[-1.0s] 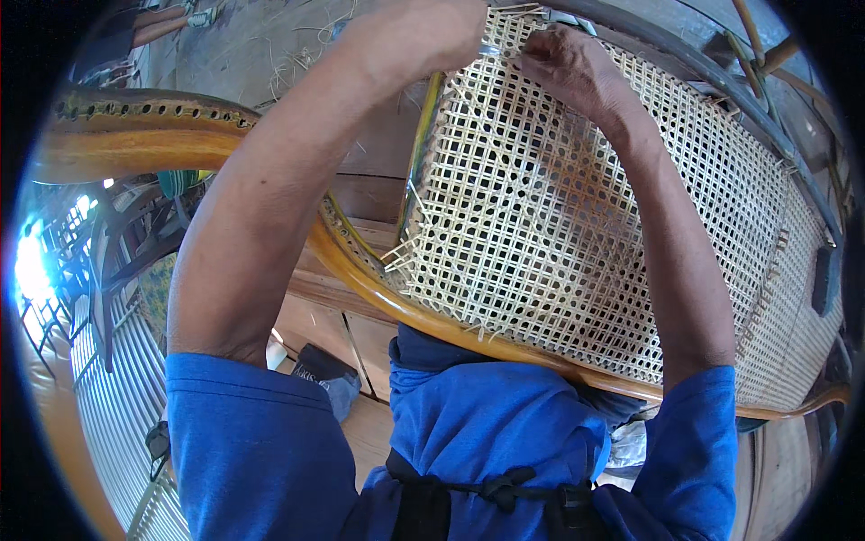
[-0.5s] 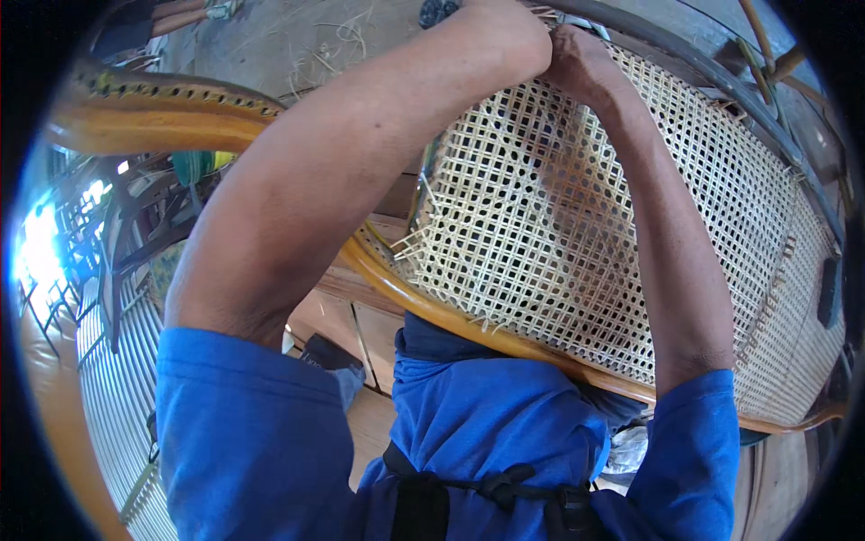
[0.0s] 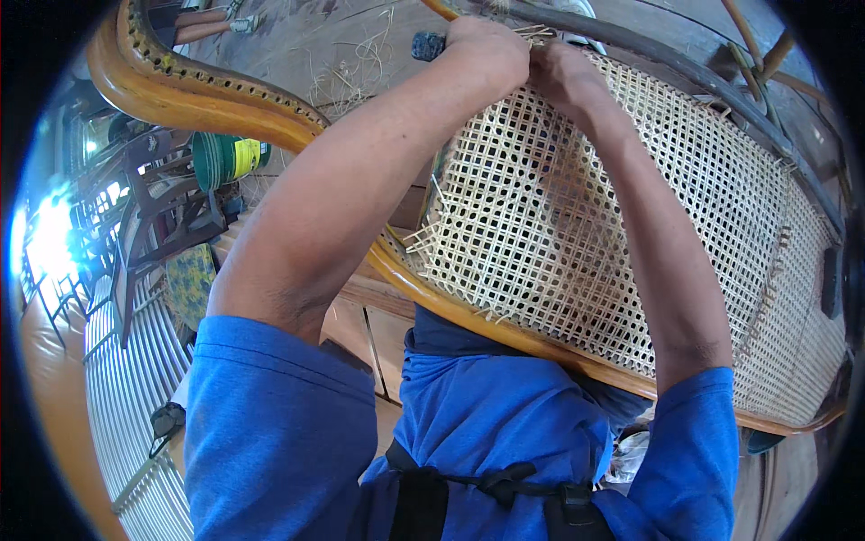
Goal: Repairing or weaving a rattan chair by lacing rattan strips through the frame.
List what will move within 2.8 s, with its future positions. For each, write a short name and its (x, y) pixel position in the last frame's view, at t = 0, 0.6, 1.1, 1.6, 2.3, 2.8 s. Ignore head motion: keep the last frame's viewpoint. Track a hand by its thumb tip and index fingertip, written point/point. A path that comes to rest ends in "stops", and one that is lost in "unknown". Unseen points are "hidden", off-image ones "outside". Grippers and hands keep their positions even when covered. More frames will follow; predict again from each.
knife with metal blade and dark handle: (430, 46) (506, 57) (511, 71) (488, 67) (457, 72) (449, 74)
left hand: (493, 66)/(493, 62) (486, 69)/(481, 64) (483, 81)/(477, 75) (474, 81)/(465, 71) (455, 91)/(444, 93) (444, 90)/(435, 93)
right hand: (531, 73)/(527, 64) (525, 72)/(522, 65) (522, 74)/(522, 66) (505, 68)/(505, 56) (511, 70)/(510, 63) (516, 69)/(514, 62)

